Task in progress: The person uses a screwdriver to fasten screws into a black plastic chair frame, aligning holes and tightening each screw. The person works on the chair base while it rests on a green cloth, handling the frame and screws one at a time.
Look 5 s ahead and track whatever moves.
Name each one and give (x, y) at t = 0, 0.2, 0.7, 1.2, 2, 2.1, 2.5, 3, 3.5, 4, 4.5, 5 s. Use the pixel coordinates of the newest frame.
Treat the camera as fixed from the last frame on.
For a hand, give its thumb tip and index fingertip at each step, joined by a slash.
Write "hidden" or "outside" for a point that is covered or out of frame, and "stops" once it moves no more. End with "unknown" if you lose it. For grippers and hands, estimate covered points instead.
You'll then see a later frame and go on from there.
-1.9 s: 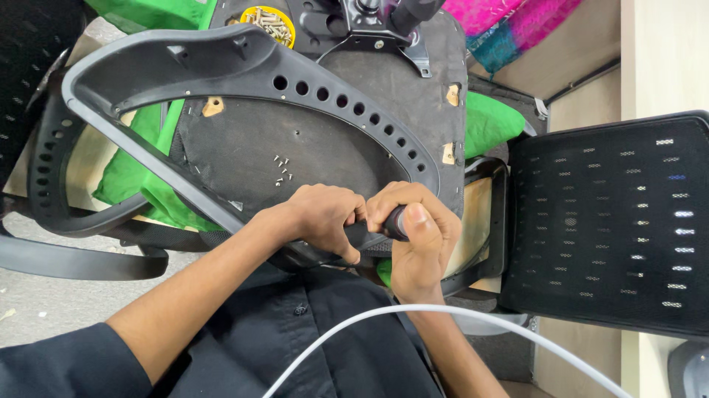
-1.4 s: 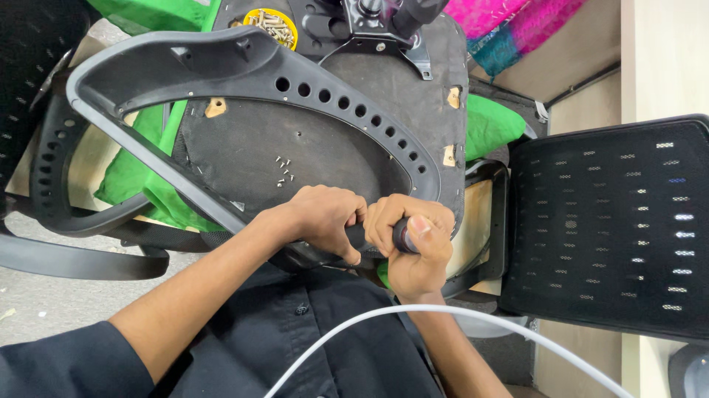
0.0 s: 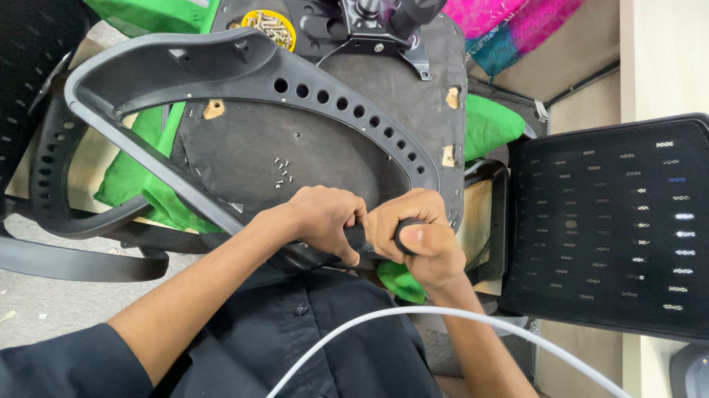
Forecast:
black and red screwdriver: (405, 234) (397, 232) (425, 230) (419, 233) (385, 246) (402, 236) (401, 224) (423, 222) (401, 218) (408, 215) (397, 208) (386, 220)
left hand: (350, 266)/(354, 224) (350, 265)/(347, 226) (351, 263)/(357, 222) (350, 262)/(354, 221) (349, 258)/(353, 215) (349, 258)/(354, 213) (349, 258)/(355, 215) (347, 258)/(352, 218) (347, 259)/(351, 222) (350, 249)/(355, 221) (348, 232)/(355, 223) (345, 234)/(350, 227)
right hand: (412, 236)/(399, 255) (392, 233)/(383, 236) (448, 212)/(415, 240) (401, 220)/(402, 233) (398, 219)/(377, 242) (425, 210)/(395, 236) (411, 200)/(407, 201) (421, 234)/(432, 221) (408, 232)/(394, 208) (406, 243)/(390, 198) (400, 222)/(392, 197) (408, 238)/(375, 215)

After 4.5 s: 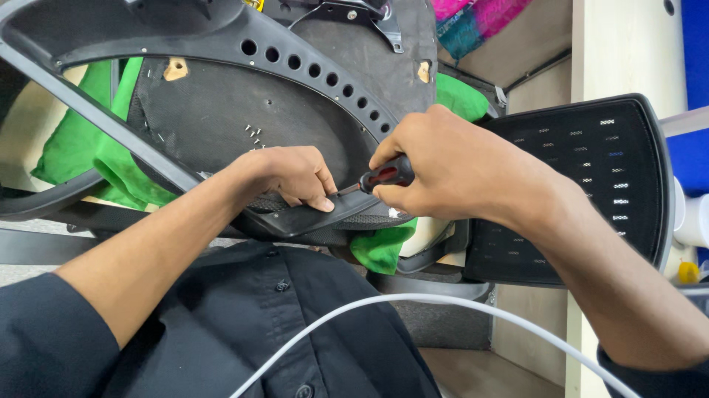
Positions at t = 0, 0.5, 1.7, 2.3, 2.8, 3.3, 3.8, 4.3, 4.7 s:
black and red screwdriver: (382, 178) (371, 192) (417, 90) (379, 65) (363, 50) (351, 53) (357, 58) (353, 64) (352, 58)
left hand: (328, 209)/(336, 201) (325, 212)/(329, 205) (333, 188)/(328, 172) (317, 108)/(330, 103) (317, 96)/(330, 102) (318, 95)/(332, 106) stops
right hand: (386, 192)/(377, 168) (393, 209)/(360, 187) (403, 94)/(414, 81) (375, 62)/(385, 54) (368, 60)/(374, 45) (360, 70)/(351, 47) (350, 90)/(347, 54) (363, 71)/(367, 66) (358, 69)/(357, 62)

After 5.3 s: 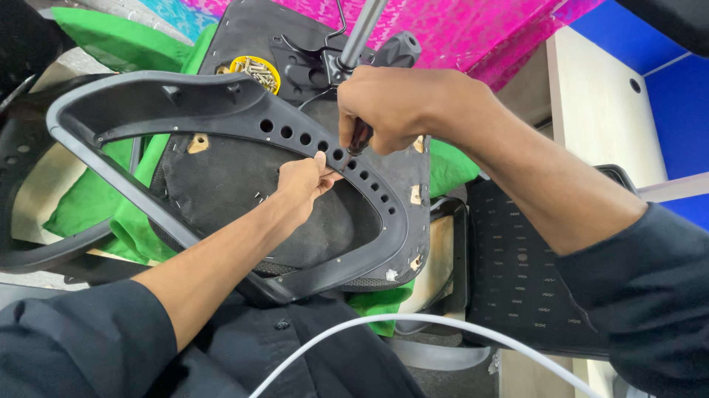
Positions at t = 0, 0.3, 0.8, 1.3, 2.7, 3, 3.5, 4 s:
black and red screwdriver: (359, 136) (369, 135) (362, 132) (364, 130) (361, 135) (352, 123) (357, 132) (344, 131)
right hand: (386, 136)/(346, 138) (399, 127)/(354, 139) (360, 116)/(349, 80) (370, 127)/(374, 124) (375, 134)/(348, 138) (332, 143)/(325, 92) (366, 147)/(371, 140) (366, 135)/(339, 133)

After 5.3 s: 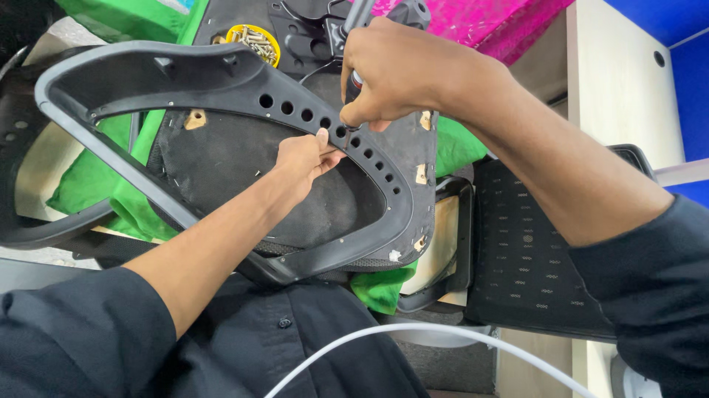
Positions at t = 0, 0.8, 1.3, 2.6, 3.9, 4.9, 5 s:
black and red screwdriver: (353, 99) (368, 119) (366, 104) (369, 111) (359, 103) (375, 109) (373, 106)
right hand: (359, 114)/(365, 108) (390, 111)/(345, 113) (345, 104)/(369, 90) (376, 138)/(346, 106) (379, 105)/(347, 99) (369, 92)/(402, 100) (373, 104)/(395, 98)

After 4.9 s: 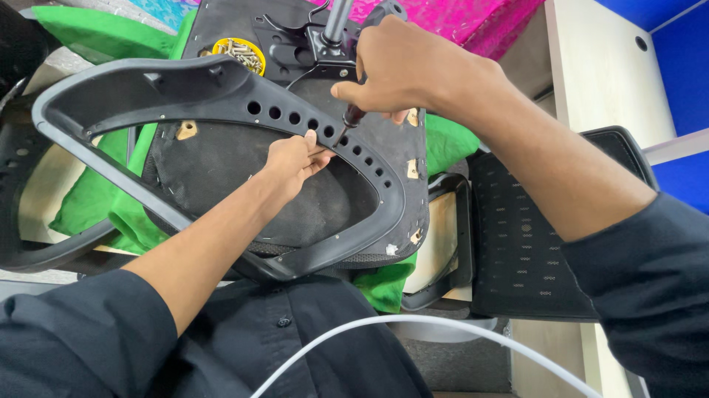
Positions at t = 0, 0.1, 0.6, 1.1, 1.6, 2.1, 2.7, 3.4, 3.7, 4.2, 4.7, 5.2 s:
black and red screwdriver: (356, 109) (353, 106) (337, 106) (336, 111) (347, 107) (334, 97) (348, 116) (354, 104) (332, 104) (324, 109) (341, 110) (338, 112)
right hand: (348, 93)/(382, 99) (353, 104)/(375, 97) (339, 123)/(335, 98) (337, 143)/(315, 103) (337, 94)/(346, 83) (334, 109)/(337, 92) (364, 108)/(342, 120) (355, 116)/(363, 109) (337, 106)/(362, 115) (334, 120)/(330, 113) (364, 104)/(333, 117) (329, 95)/(336, 89)

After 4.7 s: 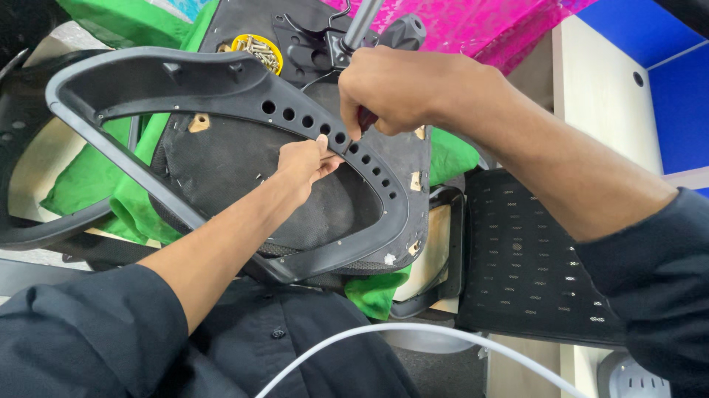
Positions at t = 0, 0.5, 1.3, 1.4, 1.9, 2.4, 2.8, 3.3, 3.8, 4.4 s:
black and red screwdriver: (364, 119) (361, 122) (354, 111) (349, 113) (370, 126) (371, 122) (364, 109) (370, 116) (371, 104) (371, 109)
right hand: (388, 116)/(355, 126) (356, 105)/(360, 98) (362, 125)/(358, 106) (354, 127)/(351, 109) (392, 129)/(357, 127) (365, 147)/(339, 99) (365, 128)/(385, 120) (391, 129)/(356, 117) (354, 127)/(377, 98) (379, 133)/(360, 111)

